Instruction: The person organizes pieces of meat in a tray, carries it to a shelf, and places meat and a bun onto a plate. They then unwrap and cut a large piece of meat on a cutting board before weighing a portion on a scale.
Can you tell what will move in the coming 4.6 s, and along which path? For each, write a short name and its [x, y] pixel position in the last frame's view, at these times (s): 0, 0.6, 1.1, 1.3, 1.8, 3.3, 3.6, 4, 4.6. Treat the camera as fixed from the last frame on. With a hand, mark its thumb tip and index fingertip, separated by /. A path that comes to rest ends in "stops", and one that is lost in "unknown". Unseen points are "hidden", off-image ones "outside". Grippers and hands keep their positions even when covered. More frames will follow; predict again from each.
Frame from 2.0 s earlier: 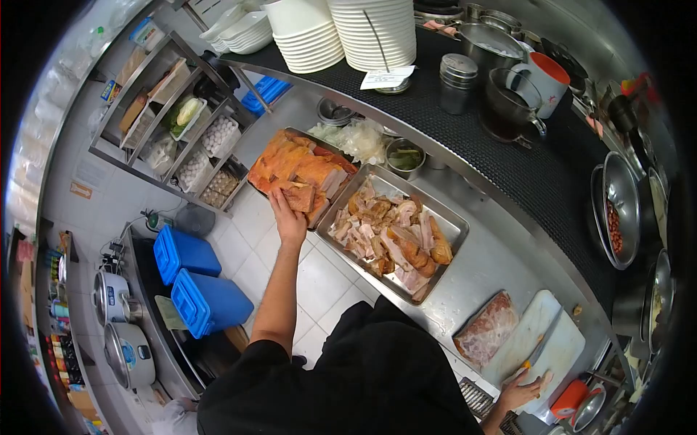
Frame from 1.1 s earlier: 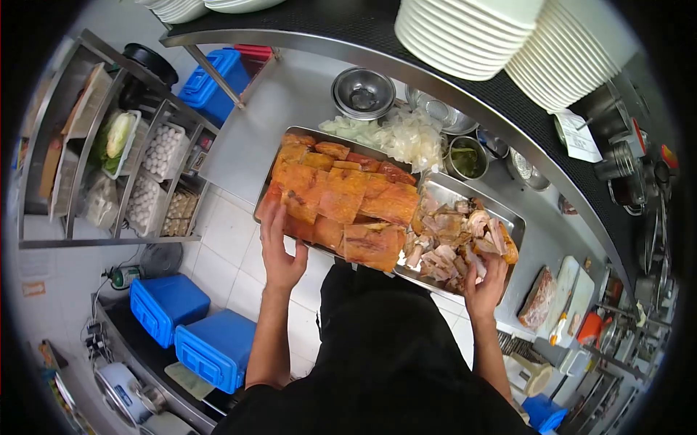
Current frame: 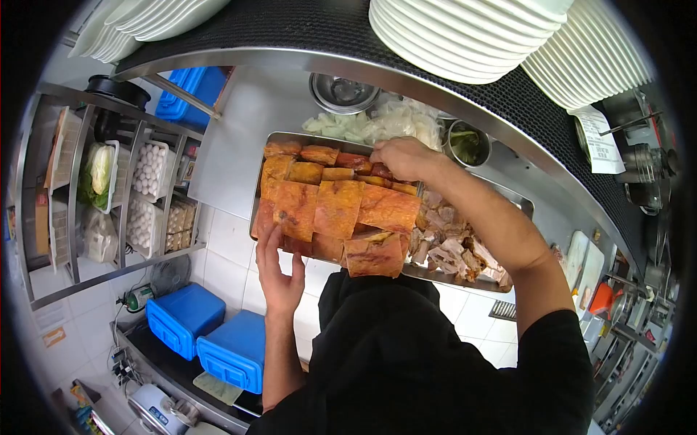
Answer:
small roast pork belly piece: [383, 171] [395, 170] [404, 169] [400, 170] [401, 173] [408, 179] stops
small roast pork belly piece: [354, 162] [354, 162] [354, 162] [354, 162] [354, 162] [361, 166] [379, 168] [385, 170] [363, 166]
left hand: [295, 255]/[280, 228] [300, 248]/[285, 221] [301, 247]/[284, 220] [301, 247]/[283, 219] [302, 250]/[285, 225] [294, 260]/[276, 233] [290, 260]/[271, 234] [290, 256]/[272, 230] [343, 246]/[322, 197]
right hand: [391, 165]/[374, 159] [414, 174]/[406, 163] [422, 174]/[411, 160] [421, 172]/[400, 161] [412, 170]/[397, 166] [369, 162]/[359, 161] [392, 162]/[380, 162] [403, 168]/[393, 167] [382, 212]/[383, 183]

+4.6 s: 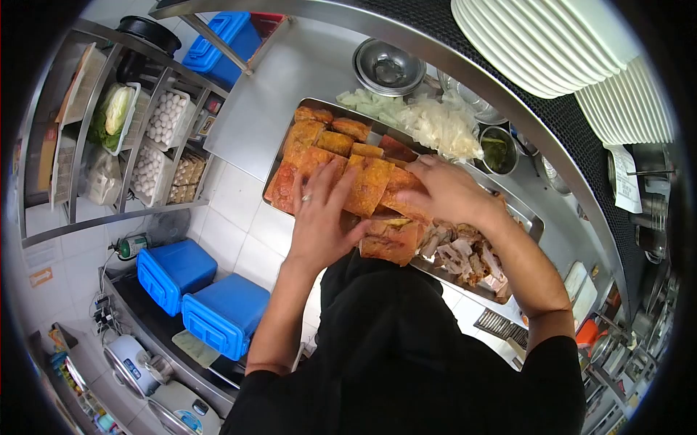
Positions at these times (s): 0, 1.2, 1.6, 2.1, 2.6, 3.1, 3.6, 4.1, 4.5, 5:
small roast pork belly piece: [397, 148] [412, 155] [421, 155] [423, 156] [419, 155] [418, 156] hidden hidden hidden [416, 155]
golden roast pork belly slab: [367, 185] [379, 149] [397, 133] [395, 146] [396, 146] [395, 145] [386, 137] [383, 135] [383, 135] [390, 143]
left hand: [363, 223]/[354, 169] [368, 181]/[371, 116] [385, 156]/[390, 115] [386, 154]/[390, 136] [390, 156]/[397, 138] [396, 152]/[395, 127] [382, 129]/[373, 111] [298, 100]/[292, 91] [342, 117]/[336, 96] [390, 144]/[385, 125]
right hand: [408, 197]/[414, 170] [421, 154]/[405, 147] [438, 152]/[417, 144] [444, 157]/[415, 146] [442, 160]/[419, 141] [427, 157]/[421, 140] [393, 152]/[400, 134] [386, 145]/[393, 134] [387, 143]/[394, 127] [440, 156]/[433, 144]

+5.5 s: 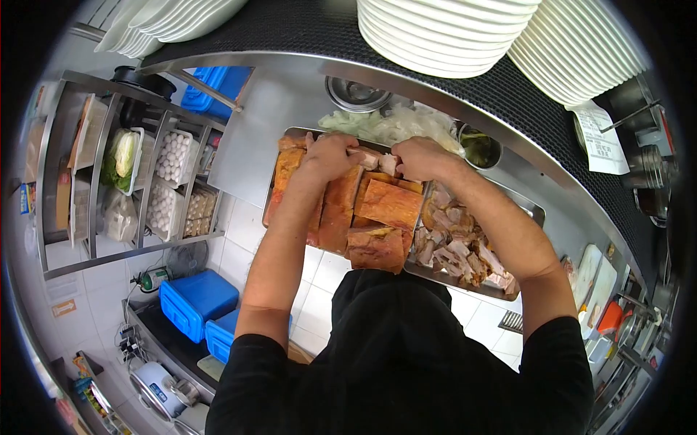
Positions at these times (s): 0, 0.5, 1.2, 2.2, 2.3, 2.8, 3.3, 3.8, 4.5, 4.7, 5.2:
steel tray of roast pork belly slabs: [346, 199] [346, 199] [346, 199] [346, 199] [346, 199] [346, 199] [346, 199] [349, 195] [341, 201] [329, 196] [325, 204]
small roast pork belly piece: [416, 175] [416, 175] [416, 175] [416, 175] [416, 175] [416, 175] [416, 175] [420, 166] [399, 156] [388, 153] [388, 174]
small roast pork belly piece: [388, 164] [389, 163] [389, 163] [389, 163] [389, 163] [389, 163] [389, 163] [395, 159] [375, 154] [362, 151] [365, 167]
golden roast pork belly slab: [365, 159] [362, 157] [362, 157] [362, 157] [362, 157] [362, 157] [362, 157] [366, 153] [346, 156] [335, 151] [340, 162]
roast pork belly slab with dark spot: [307, 200] [307, 200] [296, 195] [282, 188] [282, 188] [282, 188] [282, 188] [294, 190] [285, 205] [275, 192] [269, 200]
orange roast pork belly slab: [390, 203] [390, 203] [370, 201] [296, 200] [308, 195] [304, 207] [304, 207] [327, 202] [321, 216] [309, 201] [303, 219]
roast pork belly slab with dark streak: [377, 248] [377, 248] [377, 248] [363, 254] [364, 254] [378, 214] [359, 219] [371, 212] [363, 211] [348, 203] [340, 221]
left hand: [361, 158]/[353, 145] [306, 163]/[296, 144] [311, 215]/[273, 180] [333, 205]/[301, 166] [344, 199]/[318, 164] [339, 201]/[322, 167] [307, 202]/[285, 176] [264, 214]/[265, 214] [268, 242]/[265, 242] [258, 242]/[256, 242] [243, 227]/[247, 222]
right hand: [407, 168]/[403, 161] [414, 166]/[411, 146] [379, 220]/[382, 170] [377, 278]/[350, 230] [378, 272]/[354, 232] [371, 240]/[398, 199] [381, 247]/[405, 209] [414, 278]/[418, 268] [394, 285]/[404, 269] [383, 282]/[388, 271] [354, 278]/[367, 257]

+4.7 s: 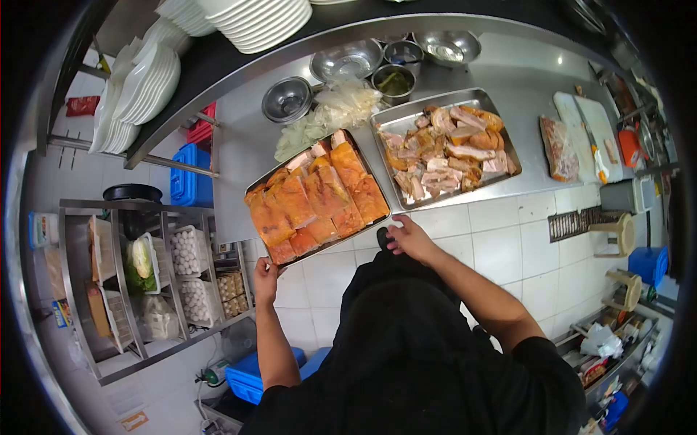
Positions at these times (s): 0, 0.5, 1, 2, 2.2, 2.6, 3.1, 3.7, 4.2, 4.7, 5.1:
steel tray of roast pork belly slabs: [317, 200] [315, 205] [317, 212] [324, 226] [325, 235] [354, 251] [529, 268] [672, 236] hidden hidden hidden
small roast pork belly piece: [338, 138] [346, 151] [362, 164] [370, 185] [372, 198] [430, 215] [606, 245] hidden hidden hidden hidden
small roast pork belly piece: [319, 149] [326, 158] [340, 167] [346, 186] [348, 197] [398, 207] [590, 226] hidden hidden hidden hidden
golden roast pork belly slab: [298, 161] [305, 164] [315, 171] [321, 190] [323, 200] [365, 203] [575, 209] hidden hidden hidden hidden
roast pork belly slab with dark spot: [270, 217] [264, 220] [265, 219] [269, 238] [270, 244] [282, 258] [521, 269] hidden hidden hidden hidden
orange roast pork belly slab: [295, 202] [291, 209] [290, 212] [296, 236] [299, 247] [327, 275] [569, 313] hidden hidden hidden hidden
roast pork belly slab with dark streak: [330, 191] [327, 204] [330, 211] [337, 237] [338, 247] [376, 277] [571, 313] hidden hidden hidden hidden
left hand: [275, 263]/[273, 263] [256, 255]/[258, 250] [251, 230]/[263, 226] [265, 232]/[281, 230] [260, 239]/[277, 237] [256, 261]/[282, 253] [436, 250]/[460, 243] unknown
right hand: [388, 229]/[391, 221] [365, 242]/[368, 222] [367, 256]/[361, 237] [376, 232]/[358, 229] [378, 247]/[359, 243] [433, 288]/[404, 273] [577, 344]/[580, 322] unknown

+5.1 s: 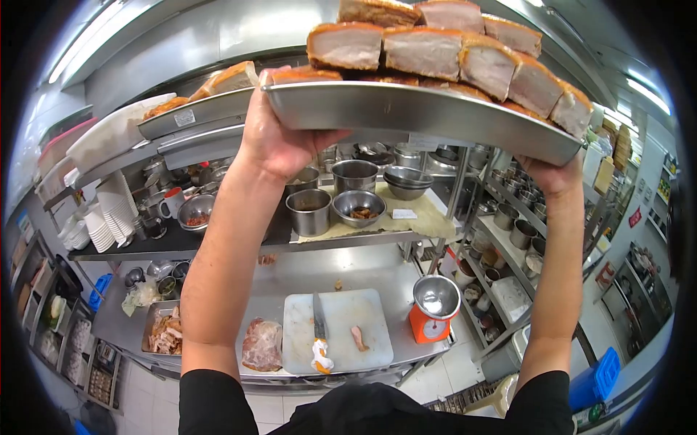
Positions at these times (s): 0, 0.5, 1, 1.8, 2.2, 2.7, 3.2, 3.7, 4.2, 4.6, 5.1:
steel tray of roast pork belly slabs: [427, 103] [419, 105] [413, 96] [412, 94] [412, 89] [409, 93] [407, 84] [407, 84] hidden hidden hidden
roast pork belly slab with dark spot: [379, 11] [391, 32] [387, 38] [381, 42] [375, 43] [376, 44] [361, 42] hidden hidden hidden hidden
orange roast pork belly slab: [450, 15] [444, 39] [429, 42] [419, 46] [411, 46] [415, 46] [401, 44] hidden hidden hidden hidden
roast pork belly slab with dark streak: [512, 35] [489, 55] [465, 52] [451, 54] [443, 53] [447, 53] [440, 49] hidden hidden hidden hidden
left hand: [274, 66]/[325, 71] [301, 67]/[343, 76] [319, 56]/[353, 73] [341, 64]/[325, 100] [335, 65]/[313, 96] [332, 69]/[313, 95] [328, 89]/[304, 92] [169, 187]/[167, 176] [205, 377]/[202, 371] [205, 363]/[203, 354] [244, 385]/[239, 354]
right hand: [562, 113]/[532, 97] [522, 109]/[496, 99] [515, 97]/[489, 100] [511, 90]/[489, 93] [504, 89]/[477, 89] [501, 90]/[485, 94] [504, 89]/[505, 78] [268, 118]/[258, 103] [214, 266]/[211, 250] [247, 322]/[249, 308] [346, 399]/[355, 393]

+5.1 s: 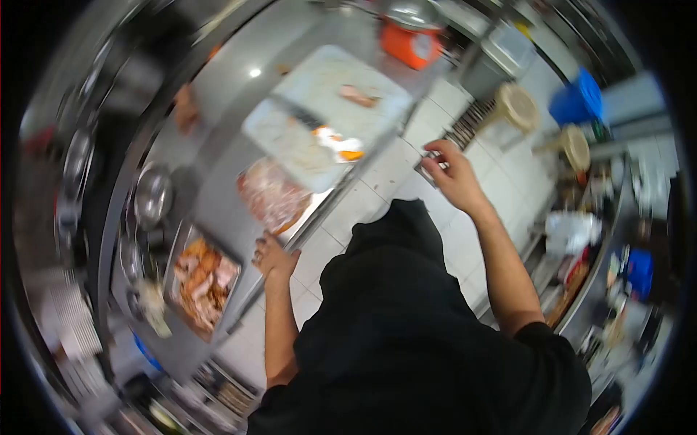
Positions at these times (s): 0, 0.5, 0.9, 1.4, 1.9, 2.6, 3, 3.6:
round white plate: hidden hidden hidden [368, 157] [364, 158] [372, 154] [395, 165] [378, 230]
left hand: [298, 253]/[262, 231] [297, 255]/[261, 235] [295, 253]/[257, 241] [293, 257]/[252, 250] [294, 256]/[265, 251] [296, 254]/[255, 250] [297, 252]/[261, 245] [278, 289]/[262, 267]
right hand: [426, 162]/[427, 149] [441, 205]/[441, 205] [422, 178]/[420, 183] [376, 153]/[375, 158] [355, 164]/[357, 164] [363, 162]/[362, 165] [409, 181]/[405, 184] [408, 258]/[403, 260]

